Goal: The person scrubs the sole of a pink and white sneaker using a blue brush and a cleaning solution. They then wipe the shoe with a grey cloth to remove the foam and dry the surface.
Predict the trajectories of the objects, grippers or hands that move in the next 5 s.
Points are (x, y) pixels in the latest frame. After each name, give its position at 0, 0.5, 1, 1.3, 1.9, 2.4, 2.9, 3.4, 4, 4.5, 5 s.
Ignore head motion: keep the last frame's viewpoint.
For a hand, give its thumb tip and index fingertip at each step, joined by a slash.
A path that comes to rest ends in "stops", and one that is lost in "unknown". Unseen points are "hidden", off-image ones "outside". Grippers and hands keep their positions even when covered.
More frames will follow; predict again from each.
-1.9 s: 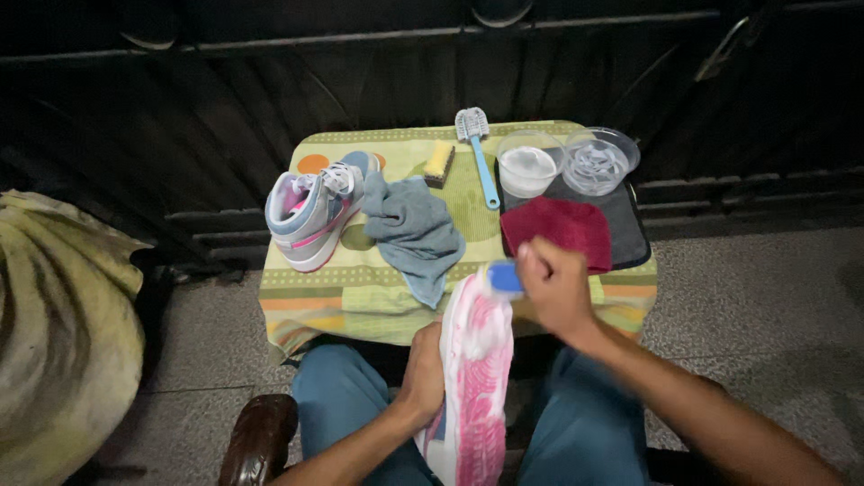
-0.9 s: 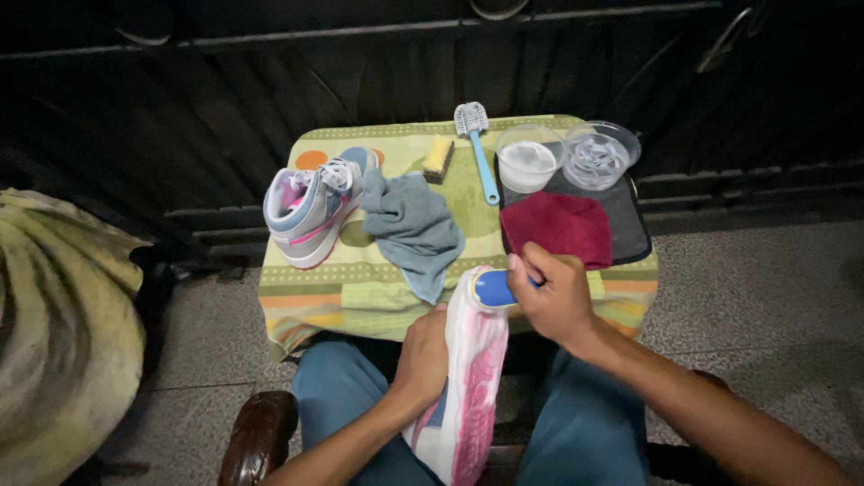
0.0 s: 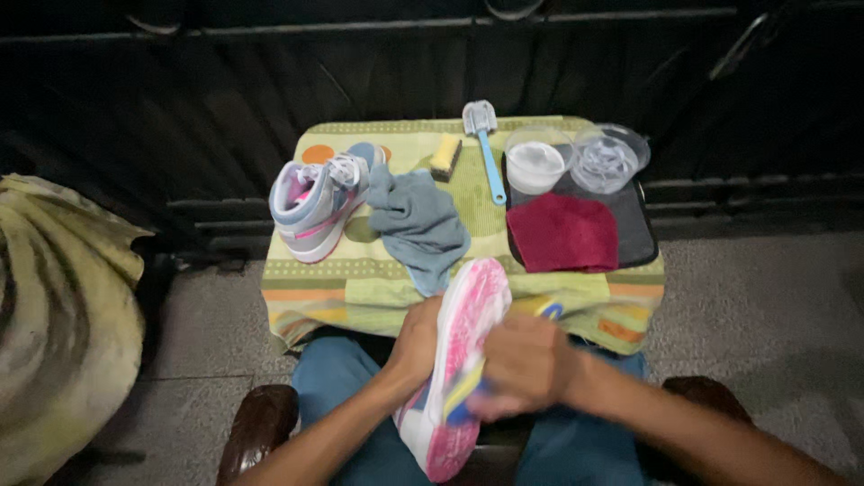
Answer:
pink-soled white sneaker: (456, 367) (453, 359) (455, 372) (463, 381) (464, 377) (463, 369) (457, 381) (449, 367) (446, 360) (462, 372) (444, 381)
blue and yellow scrub brush: (490, 370) (520, 282) (517, 313) (524, 306) (517, 312) (530, 274) (544, 276) (520, 300) (503, 343) (519, 306) (500, 363)
left hand: (441, 305)/(458, 325) (433, 296)/(455, 318) (441, 293)/(462, 316) (448, 298)/(465, 322) (451, 302)/(465, 337) (447, 305)/(451, 331) (447, 323)/(457, 317) (445, 310)/(455, 305) (433, 303)/(446, 297) (436, 300)/(456, 309) (423, 294)/(443, 306)
right hand: (459, 406)/(500, 380) (511, 266)/(542, 284) (502, 299)/(541, 313) (511, 290)/(549, 303) (505, 295)/(540, 312) (527, 247)/(558, 278) (536, 235)/(540, 268) (518, 276)/(541, 297) (476, 336)/(496, 335) (499, 297)/(536, 307) (466, 371)/(500, 357)

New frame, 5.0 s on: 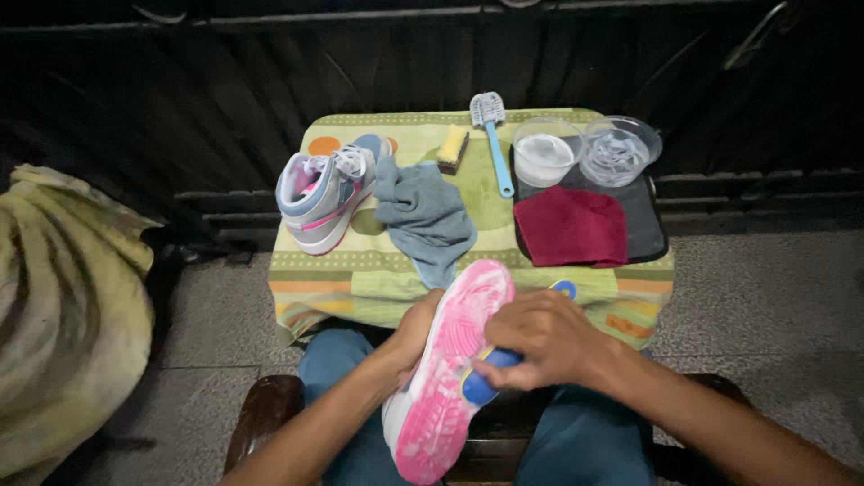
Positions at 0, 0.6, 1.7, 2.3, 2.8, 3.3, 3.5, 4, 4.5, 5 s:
pink-soled white sneaker: (448, 374) (440, 384) (443, 390) (451, 378) (472, 362) (469, 361) (471, 362) (468, 353) (461, 343) (458, 340)
blue and yellow scrub brush: (505, 356) (512, 346) (509, 347) (505, 359) (525, 273) (517, 291) (513, 306) (524, 279) (518, 279) (499, 314)
left hand: (429, 287)/(449, 299) (429, 291)/(449, 301) (435, 296)/(457, 306) (434, 294)/(457, 303) (427, 297)/(455, 325) (429, 299)/(449, 326) (436, 300)/(453, 323) (431, 298)/(450, 314) (420, 295)/(444, 313) (412, 292)/(435, 310)
right hand: (471, 364)/(505, 350) (481, 346)/(511, 340) (479, 346)/(499, 339) (472, 357)/(514, 352) (523, 240)/(532, 274) (516, 259)/(522, 290) (513, 271)/(525, 306) (525, 242)/(539, 279) (520, 245)/(523, 278) (497, 280)/(502, 311)

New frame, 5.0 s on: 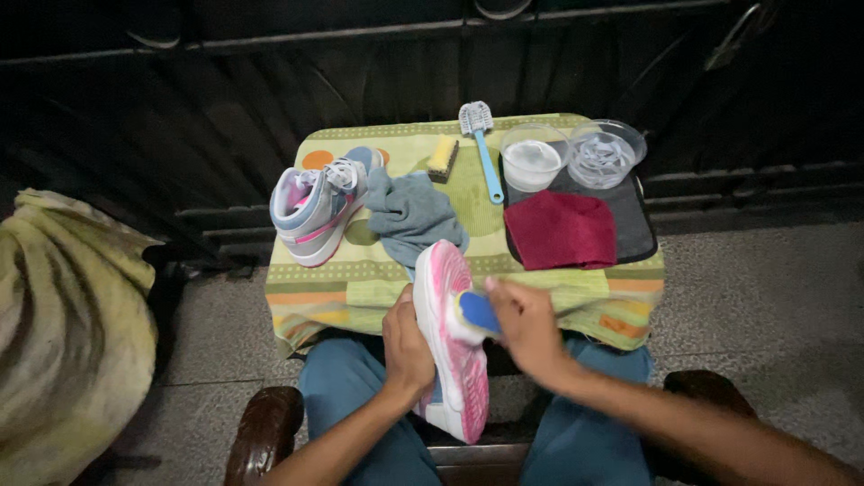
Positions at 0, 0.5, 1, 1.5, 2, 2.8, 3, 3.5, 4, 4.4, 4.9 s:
pink-soled white sneaker: (451, 346) (455, 364) (440, 386) (438, 362) (403, 304) (407, 293) (402, 292) (405, 294) (413, 300) (411, 367) (399, 375)
blue and yellow scrub brush: (491, 319) (497, 300) (487, 323) (478, 344) (515, 254) (490, 204) (481, 203) (444, 226) stops
grey cloth: (413, 216) (413, 216) (413, 216) (413, 216) (413, 216) (413, 216) (413, 216) (398, 210) (456, 186) (352, 294) (356, 275)
left hand: (404, 300)/(428, 317) (432, 296)/(445, 311) (458, 315)/(463, 330) (426, 285)/(442, 303) (398, 259)/(420, 275) (381, 251)/(412, 263) (374, 251)/(405, 262) (361, 252)/(395, 259) (351, 255)/(388, 260) (384, 276)/(395, 296) (382, 279)/(389, 285)
right hand: (488, 285)/(494, 316) (500, 282)/(521, 304) (479, 312)/(505, 317) (462, 339)/(504, 338) (508, 252)/(514, 231) (513, 222)/(516, 179) (506, 196)/(500, 190) (409, 247)/(418, 192) (484, 175)/(486, 158) (370, 276)/(368, 224) (406, 310)/(379, 282)

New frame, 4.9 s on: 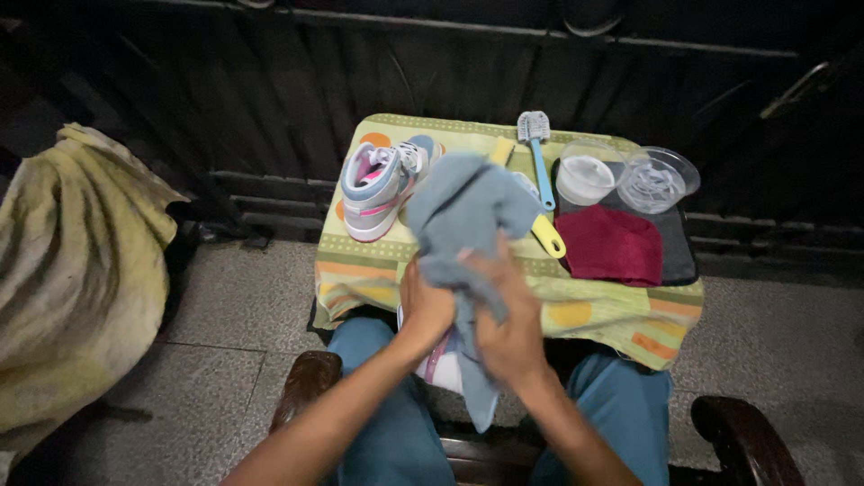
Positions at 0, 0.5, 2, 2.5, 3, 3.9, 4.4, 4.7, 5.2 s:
pink-soled white sneaker: (445, 355) (442, 263) (431, 204) (438, 259) (484, 308) (479, 303) (486, 333) (485, 309) (458, 278)
grey cloth: (467, 243) (523, 346) (442, 287) (503, 311) (557, 302) (520, 370) (545, 256) (577, 256) (558, 272)
left hand: (443, 260)/(444, 268) (390, 217)/(408, 214) (408, 230)/(438, 244) (391, 234)/(421, 230) (443, 235)/(475, 237) (465, 244)/(471, 258) (487, 283)/(481, 270) (470, 255)/(492, 277) (438, 235)/(467, 231)
right hand: (478, 290)/(459, 258) (564, 371)/(555, 332) (464, 344)/(498, 274) (465, 394)/(492, 326) (558, 326)/(559, 313) (518, 404)/(525, 371) (528, 283)/(548, 247) (595, 236)/(564, 225) (539, 288)/(555, 268)

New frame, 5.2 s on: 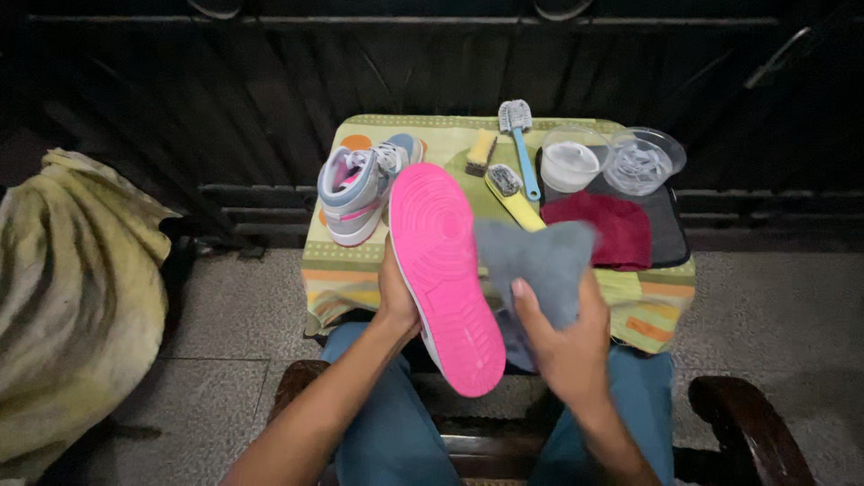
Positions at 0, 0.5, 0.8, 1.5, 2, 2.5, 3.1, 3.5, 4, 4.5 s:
pink-soled white sneaker: (443, 279) (451, 325) (467, 341) (495, 312) (489, 328) (494, 325) (497, 327) (497, 325) (500, 329) (491, 327)
grey cloth: (533, 270) (462, 251) (448, 257) (519, 262) (531, 303) (538, 284) (547, 293) (553, 300) (565, 273) (534, 313)
left hand: (418, 238)/(449, 231) (406, 232)/(455, 222) (428, 233)/(478, 236) (471, 247)/(488, 273) (473, 266)/(487, 292) (484, 263)/(495, 289) (489, 268)/(499, 292) (492, 266)/(495, 293) (493, 265)/(498, 295) (474, 263)/(487, 290)
right hand: (520, 286)/(536, 264) (435, 336)/(469, 294) (445, 328)/(419, 272) (502, 292)/(506, 266) (504, 317)/(508, 297) (521, 290)/(515, 270) (524, 283)/(526, 277) (525, 282)/(527, 277) (542, 259)/(545, 253) (506, 315)/(504, 308)

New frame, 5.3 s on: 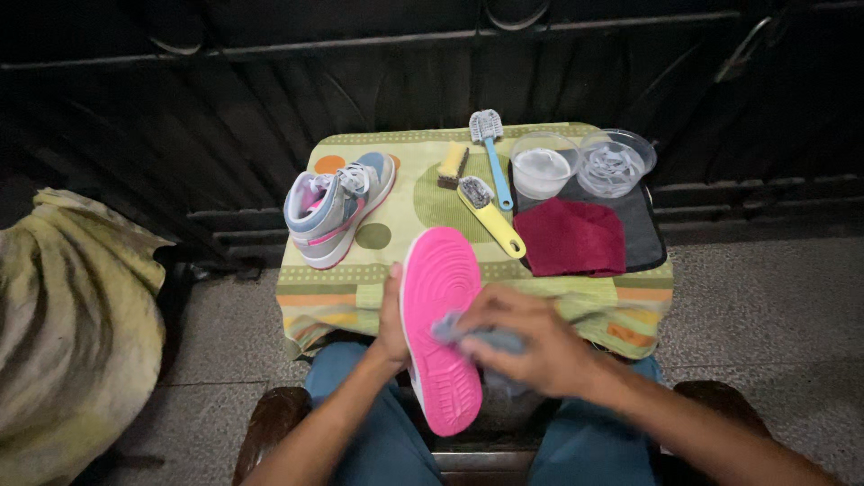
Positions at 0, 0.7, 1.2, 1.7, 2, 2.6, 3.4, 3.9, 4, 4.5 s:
pink-soled white sneaker: (440, 331) (461, 351) (463, 346) (460, 342) (457, 335) (458, 335) (455, 335) (444, 349) (445, 342) (449, 329)
grey cloth: (486, 340) (496, 314) (509, 298) (500, 310) (505, 300) (504, 309) (498, 313) (498, 304) (499, 301) (502, 338)
left hand: (393, 268)/(452, 264) (432, 288)/(451, 319) (436, 275)/(463, 313) (423, 287)/(447, 314) (415, 287)/(442, 312) (427, 285)/(454, 302) (413, 287)/(445, 306) (438, 266)/(457, 305) (430, 262)/(446, 301) (413, 283)/(440, 300)
right hand: (465, 347)/(452, 331) (472, 320)/(466, 310) (486, 297)/(484, 287) (474, 312)/(470, 301) (482, 301)/(480, 292) (480, 302)/(473, 284) (478, 305)/(469, 289) (472, 333)/(464, 322) (474, 320)/(469, 304) (478, 297)/(470, 285)

